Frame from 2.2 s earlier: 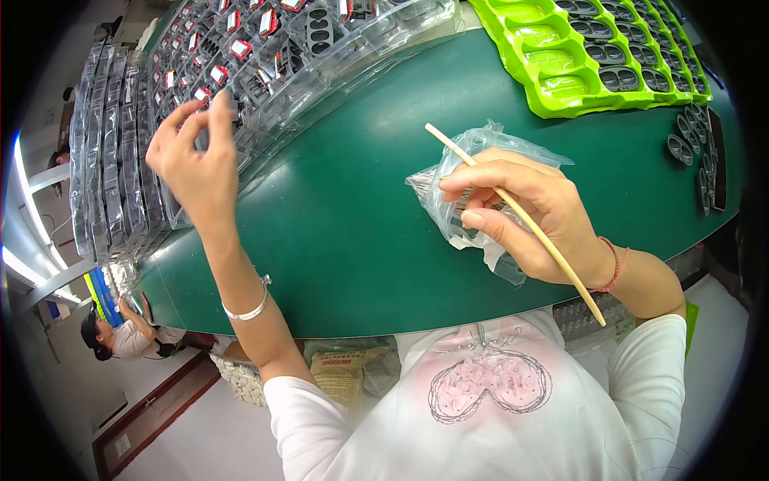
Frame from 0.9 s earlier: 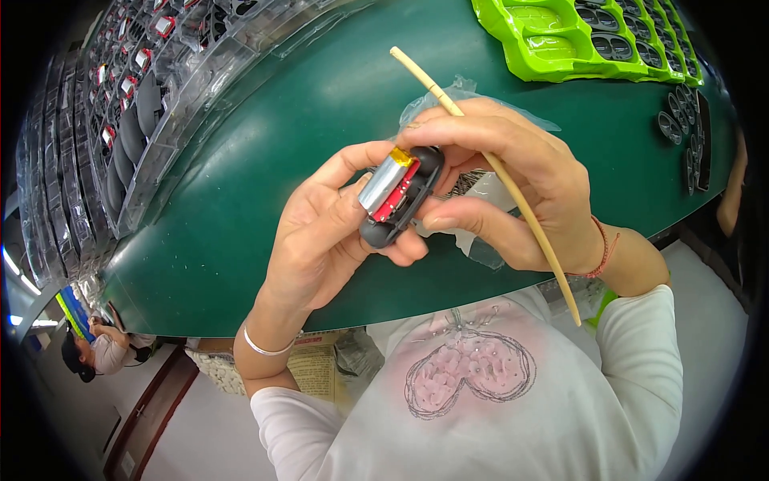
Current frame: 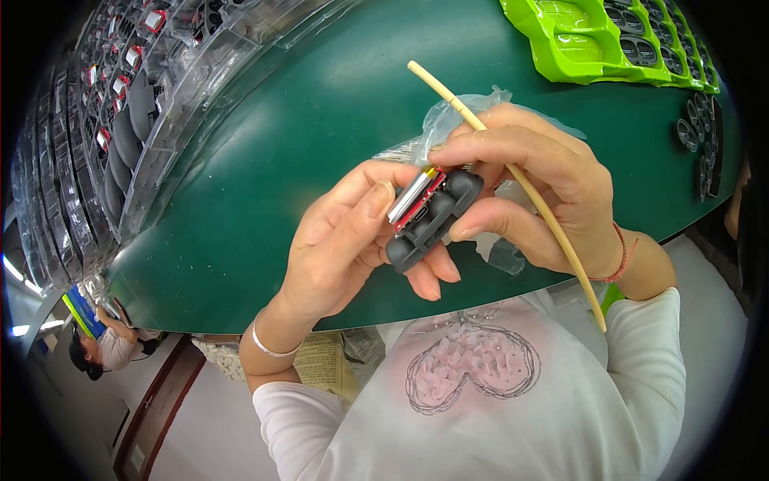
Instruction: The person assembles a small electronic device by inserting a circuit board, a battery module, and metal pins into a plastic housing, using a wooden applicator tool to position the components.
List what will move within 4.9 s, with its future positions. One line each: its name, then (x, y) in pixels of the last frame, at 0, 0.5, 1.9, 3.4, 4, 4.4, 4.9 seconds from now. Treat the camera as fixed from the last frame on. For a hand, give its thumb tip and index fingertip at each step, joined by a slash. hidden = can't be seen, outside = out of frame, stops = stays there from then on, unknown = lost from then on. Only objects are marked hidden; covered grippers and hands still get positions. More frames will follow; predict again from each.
wooden stick: (526, 186) (537, 205) hidden (643, 151) (580, 145) (564, 156) (543, 178)
black housing with red circuit board and battery: (430, 218) (441, 233) (382, 172) (360, 176) (379, 187) (383, 196) (396, 198)
dark gray oval lid: (638, 51) (638, 51) (638, 51) (500, 154) (462, 139) (462, 173) (455, 192)
left hand: (370, 181)/(424, 176) (390, 203)/(447, 208) (361, 215)/(373, 148) (334, 216)/(374, 136) (366, 231)/(386, 147) (363, 242)/(385, 150) (367, 237)/(408, 156)
right hand: (459, 224)/(446, 155) (461, 246)/(455, 172) unknown

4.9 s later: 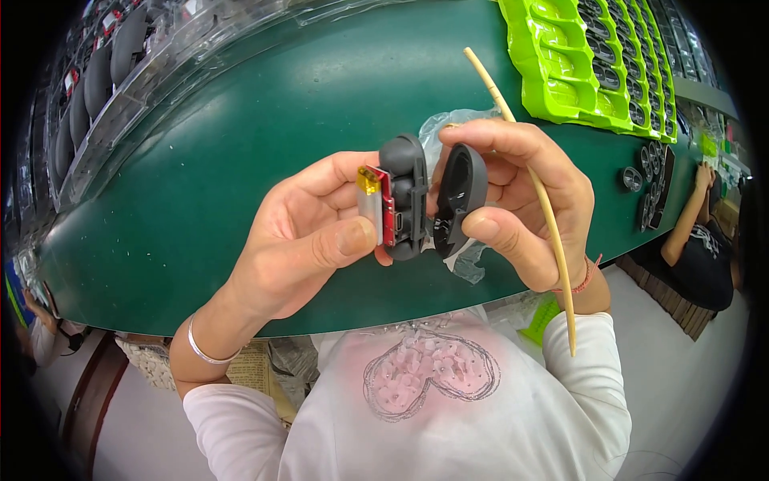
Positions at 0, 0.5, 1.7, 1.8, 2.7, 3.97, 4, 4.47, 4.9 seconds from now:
wooden stick: (542, 195) (544, 199) (527, 211) (528, 214) (510, 226) (553, 226) (557, 227) (552, 226) (549, 230)
black housing with red circuit board and battery: (394, 198) (403, 206) (408, 223) (410, 230) (399, 243) (371, 242) (374, 246) (387, 258) (390, 262)
dark gray oval lid: (460, 198) (466, 199) (441, 200) (439, 206) (406, 214) (376, 204) (380, 209) (393, 221) (396, 225)
thin metal pin: hidden hidden hidden hidden hidden (452, 232) (455, 231) (437, 242) (439, 239)
left hand: (379, 231)/(398, 161) (384, 237)/(404, 166) (387, 277)/(388, 213) (385, 277)/(387, 218) (407, 272)/(383, 186) (399, 267)/(353, 183) (404, 277)/(360, 192) (410, 291)/(374, 207) (413, 295)/(378, 210)
right hand: (472, 225)/(451, 124) (464, 237)/(452, 136) (448, 244)/(437, 155) (449, 248)/(434, 160) (439, 261)/(433, 187) (463, 243)/(484, 222) (464, 244)/(486, 222) (449, 264)/(474, 242) (451, 253)/(472, 229)

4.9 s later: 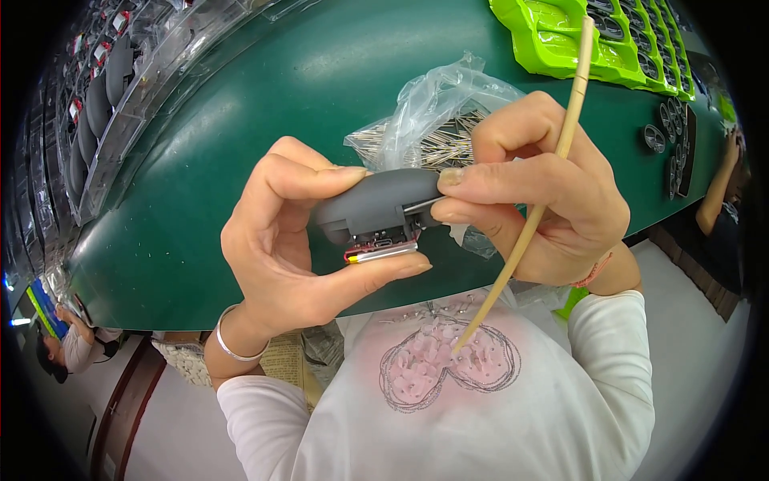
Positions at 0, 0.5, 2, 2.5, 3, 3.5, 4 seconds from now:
wooden stick: (549, 184) (530, 185) (511, 101) (510, 101) (511, 98) (508, 97) (511, 104)
black housing with red circuit board and battery: (379, 234) (364, 221) (338, 215) (349, 219) (348, 214) (344, 213) (349, 206)
dark gray oval lid: (380, 195) (361, 182) (325, 168) (336, 172) (335, 167) (332, 167) (339, 167)
thin metal pin: (422, 204) (403, 185) (389, 156) (405, 163) (398, 157) (397, 155) (389, 156)
left hand: (410, 270)/(356, 180) (398, 251)/(338, 170) (376, 240)/(287, 157) (375, 243)/(296, 164) (377, 235)/(300, 160) (376, 236)/(300, 158) (379, 228)/(312, 157)
right hand: (442, 220)/(452, 188) (436, 216)/(427, 167) (560, 75)/(510, 79) (552, 69)/(504, 74) (557, 77)/(509, 78) (551, 73)/(503, 74) (542, 92)/(506, 92)

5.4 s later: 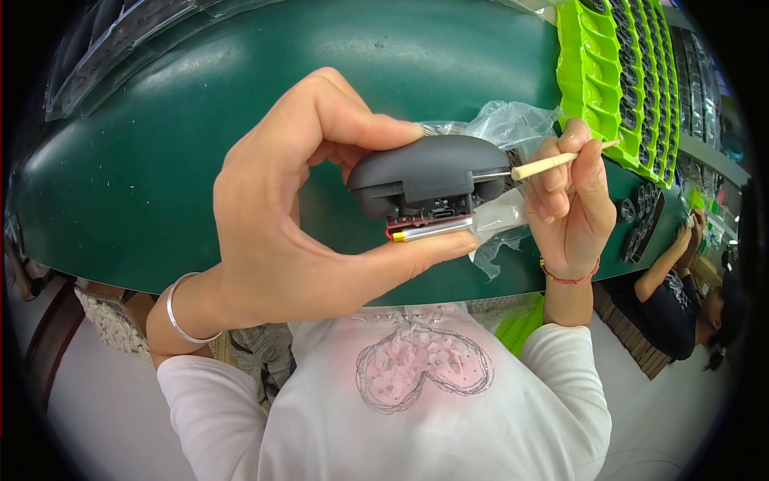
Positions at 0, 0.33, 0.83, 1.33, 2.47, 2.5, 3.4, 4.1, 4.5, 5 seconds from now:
wooden stick: (565, 158) (565, 158) (564, 158) hidden (551, 176) (551, 177) (607, 161) (514, 241) (541, 238) (552, 208)
black housing with red circuit board and battery: (428, 213) (429, 212) (429, 213) (429, 215) (423, 229) (423, 229) (428, 235) (450, 247) (479, 223) (473, 201)
dark gray oval lid: (429, 162) (429, 161) (429, 164) (430, 166) (427, 191) (427, 191) (441, 200) (453, 211) (476, 187) (465, 157)
thin metal pin: (491, 174) (491, 175) (490, 181) (489, 180) (461, 209) (461, 209) hidden hidden hidden hidden

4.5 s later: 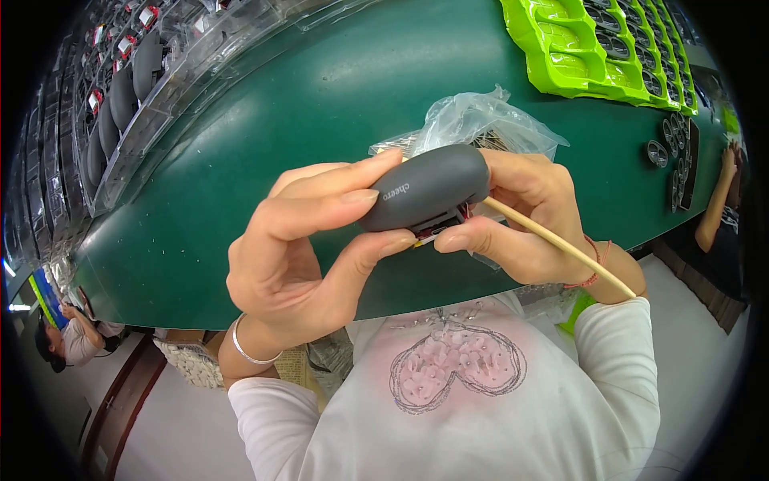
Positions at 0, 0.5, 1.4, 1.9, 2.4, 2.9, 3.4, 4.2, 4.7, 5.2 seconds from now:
wooden stick: (519, 218) (514, 183) (511, 178) (510, 181) (507, 198) (508, 204) (507, 201) (499, 198) (510, 203) (515, 210)
black housing with red circuit board and battery: (437, 221) (422, 203) (429, 211) (429, 219) (432, 207) (430, 201) (434, 211) (437, 223) (131, 47) (160, 39)
dark gray oval lid: (424, 188) (401, 165) (417, 178) (420, 183) (419, 167) (415, 165) (418, 170) (429, 191) (154, 25) (167, 31)
left hand: (401, 239)/(371, 186) (383, 225)/(363, 154) (394, 246)/(363, 172) (400, 254)/(368, 180) (388, 214)/(385, 144) (388, 214)/(397, 165) (397, 230)/(385, 147) (401, 244)/(382, 176) (170, 45)/(118, 12) outside/(173, 3)
right hand: (437, 245)/(452, 210) (477, 199)/(435, 162) (458, 211)/(443, 144) (456, 215)/(442, 150) (450, 240)/(450, 189) (447, 223)/(463, 205) (440, 229)/(460, 201) (452, 216)/(449, 183) (463, 206)/(441, 177) (465, 209)/(446, 182)

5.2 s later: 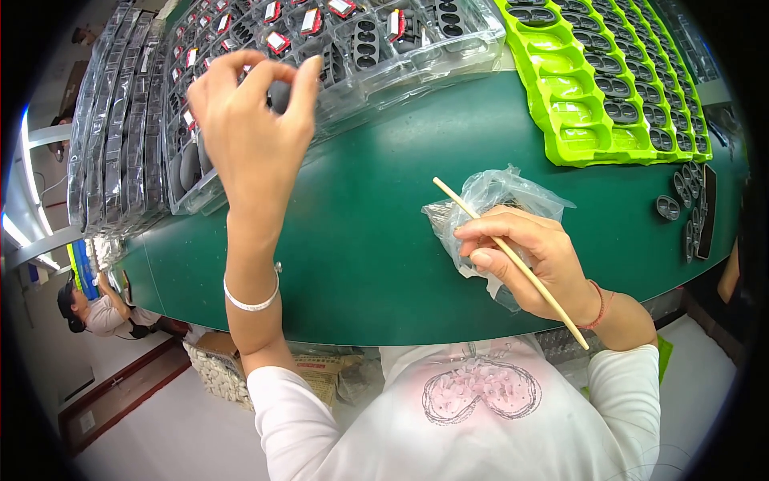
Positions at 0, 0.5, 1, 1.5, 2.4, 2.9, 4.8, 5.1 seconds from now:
wooden stick: (515, 259) (524, 255) (527, 234) (530, 234) (525, 238) (525, 241) (526, 232) (526, 224)
black housing with red circuit board and battery: hidden (314, 89) (463, 231) (471, 254) (468, 268) (467, 263) (468, 273) (444, 252)
dark gray oval lid: (621, 112) (621, 112) (621, 112) (621, 112) (621, 112) (621, 112) (484, 222) (491, 218)
left hand: (306, 74)/(283, 73) (310, 108)/(304, 92) (450, 254)/(443, 219) (441, 249)/(447, 231) (449, 272)/(445, 246) (459, 281)/(447, 233) (450, 290)/(453, 255) (439, 298)/(440, 238)
right hand: (480, 256)/(468, 237) (490, 252)/(479, 233) (487, 244)/(480, 203) (492, 239)/(477, 213) (487, 253)/(474, 226) (489, 249)/(476, 231) (481, 247)/(470, 206) (489, 244)/(478, 192)

